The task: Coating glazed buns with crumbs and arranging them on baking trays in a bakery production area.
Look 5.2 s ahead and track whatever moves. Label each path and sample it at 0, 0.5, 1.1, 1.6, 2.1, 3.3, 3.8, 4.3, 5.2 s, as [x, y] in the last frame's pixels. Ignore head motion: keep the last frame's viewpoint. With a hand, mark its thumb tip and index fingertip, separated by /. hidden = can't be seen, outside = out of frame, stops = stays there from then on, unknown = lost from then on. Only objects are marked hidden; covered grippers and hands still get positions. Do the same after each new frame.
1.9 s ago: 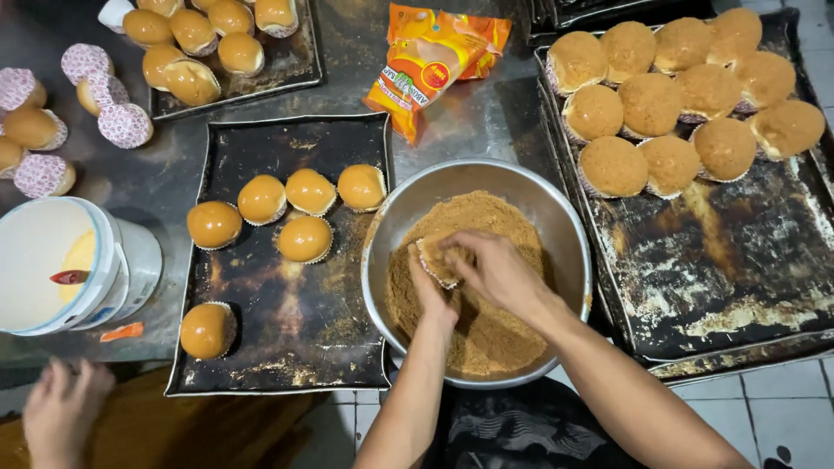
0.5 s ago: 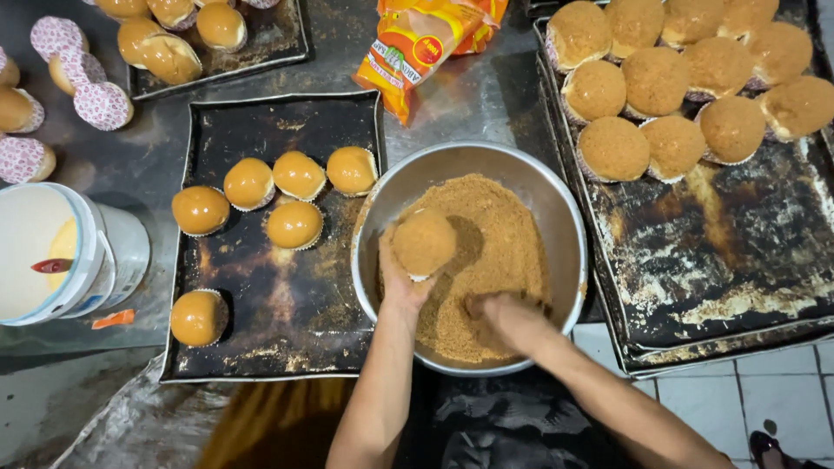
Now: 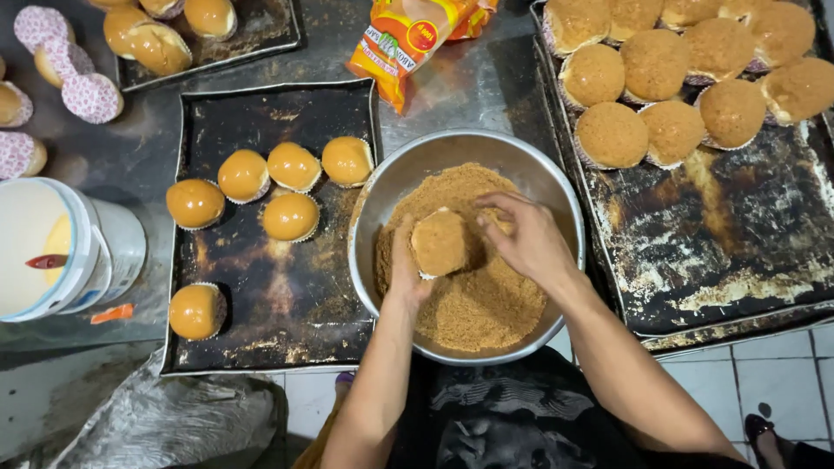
bun in paper liner: [439, 244] [432, 256] [506, 248] [637, 199] stops
bun in paper liner: [197, 311] [197, 311] [197, 311] [197, 311] [204, 314] [396, 241] [420, 236] stops
left hand: [406, 222]/[434, 222] [440, 289]/[444, 235] [476, 213]/[501, 214] [378, 246]/[361, 218] [242, 312]/[165, 346] [355, 233]/[376, 222] [380, 219]/[408, 208] [381, 218]/[411, 209] [379, 230]/[405, 216]
right hand: [483, 228]/[473, 208] [509, 258]/[502, 234] [498, 286]/[547, 207] [602, 225]/[683, 178] [474, 253]/[476, 213] [466, 279]/[459, 258] [473, 240]/[470, 223] [467, 256]/[458, 244] [471, 297]/[468, 299]

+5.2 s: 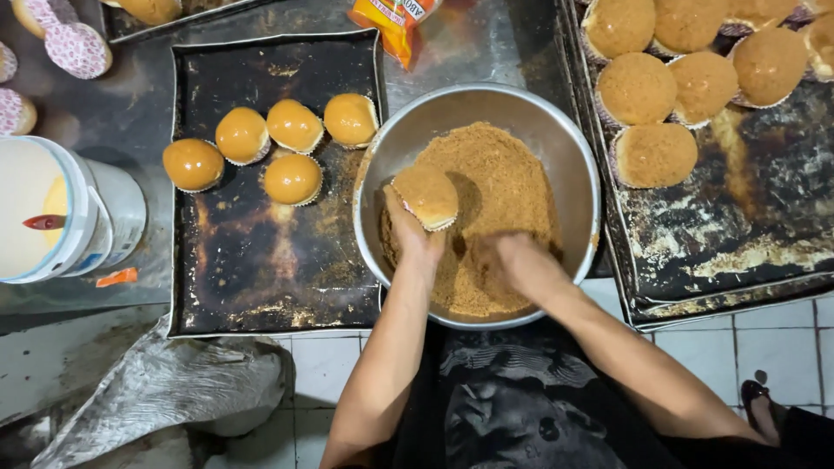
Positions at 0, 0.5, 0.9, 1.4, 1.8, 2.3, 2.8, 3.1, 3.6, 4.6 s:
bun in paper liner: [425, 197] [448, 217] [447, 203] [441, 211] [431, 205] [462, 199] [697, 159] [762, 148] [749, 149] [722, 152]
bun in paper liner: [292, 180] [292, 180] [292, 180] [292, 180] [292, 180] [292, 180] [292, 180] [292, 180] [292, 180] [295, 209]
left hand: [385, 193]/[412, 179] [427, 182]/[459, 188] [455, 225]/[446, 186] [406, 169]/[445, 185] [400, 171]/[431, 174] [425, 182]/[415, 186] [421, 215]/[413, 183] [284, 221]/[256, 217] [328, 216]/[250, 204] [275, 230]/[270, 192]
right hand: [480, 262]/[476, 264] [487, 175]/[480, 156] [484, 291]/[486, 258] [500, 219]/[492, 207] [479, 213]/[471, 199] [464, 245]/[495, 178] [647, 191]/[722, 148] [722, 166]/[814, 151] [658, 155]/[695, 123] [434, 252]/[445, 221]

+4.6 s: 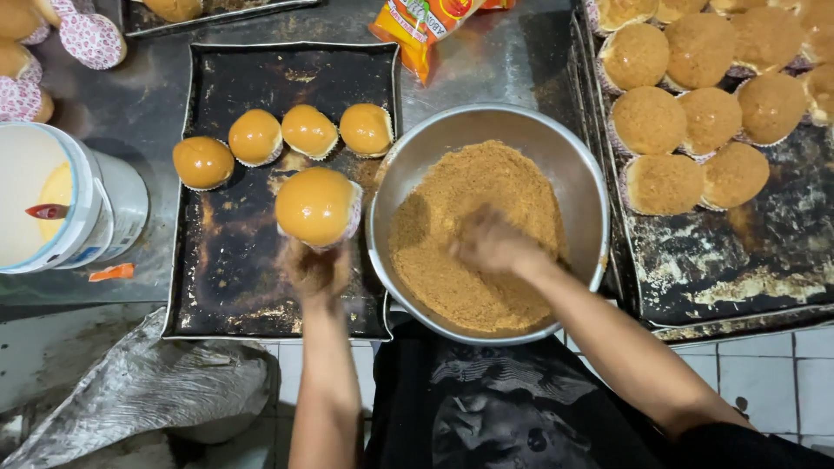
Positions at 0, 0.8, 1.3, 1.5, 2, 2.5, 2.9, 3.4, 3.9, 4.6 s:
bun in paper liner: [317, 207] [472, 221] [447, 209] [451, 216] [455, 216] [453, 210] [463, 226] [441, 205] [469, 229] [439, 216]
left hand: [297, 227]/[291, 189] [440, 200]/[457, 197] [404, 194]/[434, 191] [412, 200]/[442, 195] [419, 199]/[446, 196] [422, 190]/[446, 190] [435, 196]/[446, 204] [405, 197]/[430, 194] [449, 205]/[463, 197] [445, 213]/[426, 190]
right hand: [447, 259]/[457, 228] [487, 206]/[478, 191] [505, 300]/[501, 277] [527, 249]/[515, 230] [500, 218]/[493, 197] [513, 246]/[504, 224] [468, 206]/[457, 194] [507, 289]/[482, 269] [532, 211]/[526, 181] [509, 283]/[513, 209]

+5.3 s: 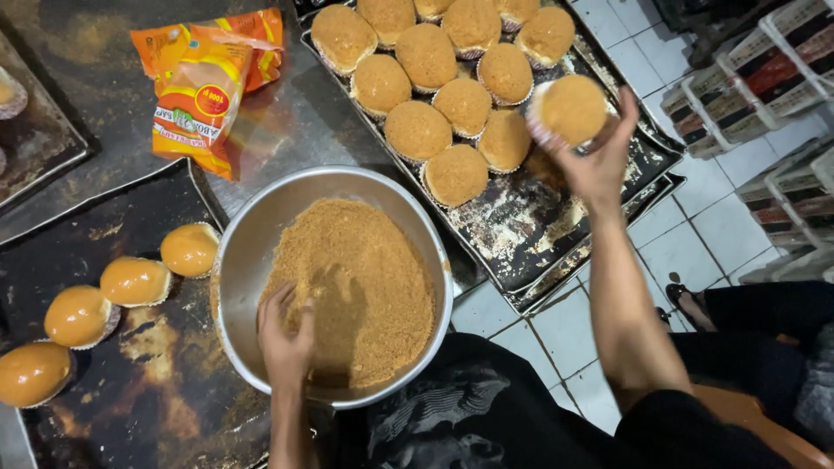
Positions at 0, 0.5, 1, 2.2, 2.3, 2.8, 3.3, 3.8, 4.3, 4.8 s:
bun in paper liner: [569, 111] [540, 118] stops
bun in paper liner: [34, 374] [34, 374] [34, 374] [117, 428] [167, 399] [277, 303] [303, 288] [305, 286] [306, 289] [320, 303]
left hand: [310, 303]/[293, 283] [189, 351]/[166, 346] [113, 381]/[50, 404] [79, 460]/[95, 416] [123, 425]/[151, 381] [230, 310]/[252, 291] [261, 295]/[287, 277] [266, 293]/[292, 275] [269, 300]/[292, 277] [295, 283]/[313, 276]
right hand: [538, 141]/[623, 90] [582, 140]/[590, 120] [476, 188]/[473, 170] [317, 312]/[319, 290] [294, 313]/[327, 271] [324, 311]/[312, 294] [322, 259]/[312, 249] [348, 324]/[331, 309] [376, 342]/[365, 319] [324, 297]/[314, 286]

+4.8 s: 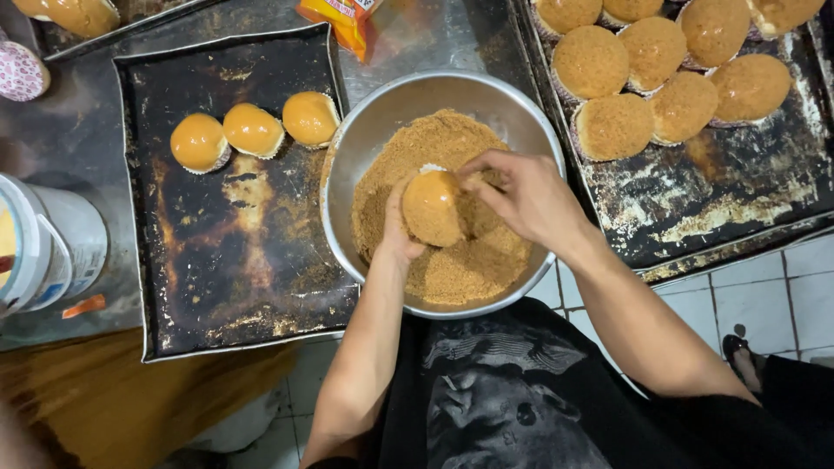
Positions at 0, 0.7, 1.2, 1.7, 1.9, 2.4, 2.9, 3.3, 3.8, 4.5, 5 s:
bun in paper liner: [433, 207] [426, 207] [416, 200] [408, 211] [426, 219] [379, 186] [423, 200] [408, 196] [444, 195] outside [794, 61]
left hand: [417, 179]/[431, 179] [403, 181]/[420, 184] [381, 181]/[403, 183] [386, 177]/[412, 178] [407, 188]/[428, 190] [338, 176]/[370, 163] [393, 172]/[416, 167] [424, 222]/[409, 175] [404, 164]/[433, 165] [411, 202]/[403, 176] [263, 205]/[248, 198]
right hand: [469, 194]/[460, 181] [489, 240]/[479, 234] [466, 181]/[453, 166] [491, 229]/[477, 212] [474, 202]/[461, 189] [472, 283]/[472, 271] [440, 191]/[422, 180] [480, 202]/[481, 184] [444, 252]/[477, 155] [792, 78]/outside outside/[831, 43]

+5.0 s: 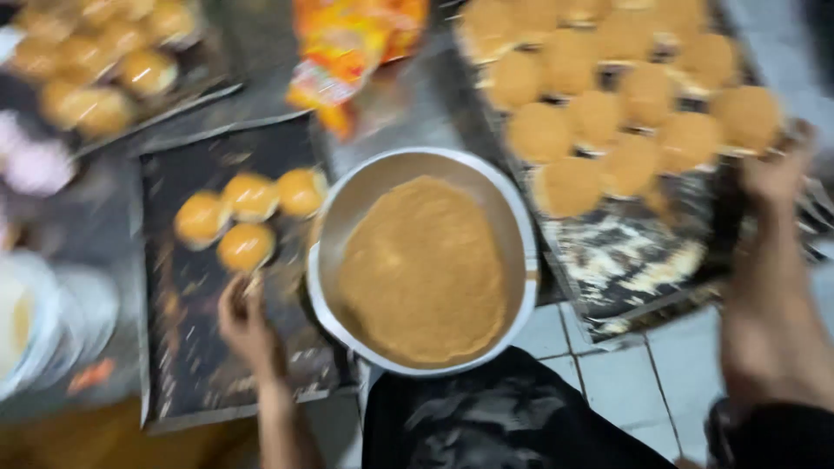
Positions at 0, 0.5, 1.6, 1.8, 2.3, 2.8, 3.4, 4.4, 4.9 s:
bun in paper liner: [246, 246] [246, 246] [310, 260] [345, 271] [386, 270] [379, 265] [379, 268] [368, 272] [403, 274]
left hand: [255, 282]/[242, 276] [282, 272]/[211, 281] [282, 284]/[294, 249] [301, 282]/[327, 260] [357, 252]/[374, 248] [343, 253]/[361, 248] [343, 258]/[365, 250] [336, 257]/[364, 252] [379, 247]/[406, 245]
right hand: [794, 116]/[772, 106] [585, 187]/[600, 158] [400, 357]/[398, 316] [428, 325]/[420, 302] [385, 259]/[373, 253] [446, 303]/[456, 306] [430, 336]/[446, 322] [449, 330]/[455, 340] [390, 271]/[379, 265]

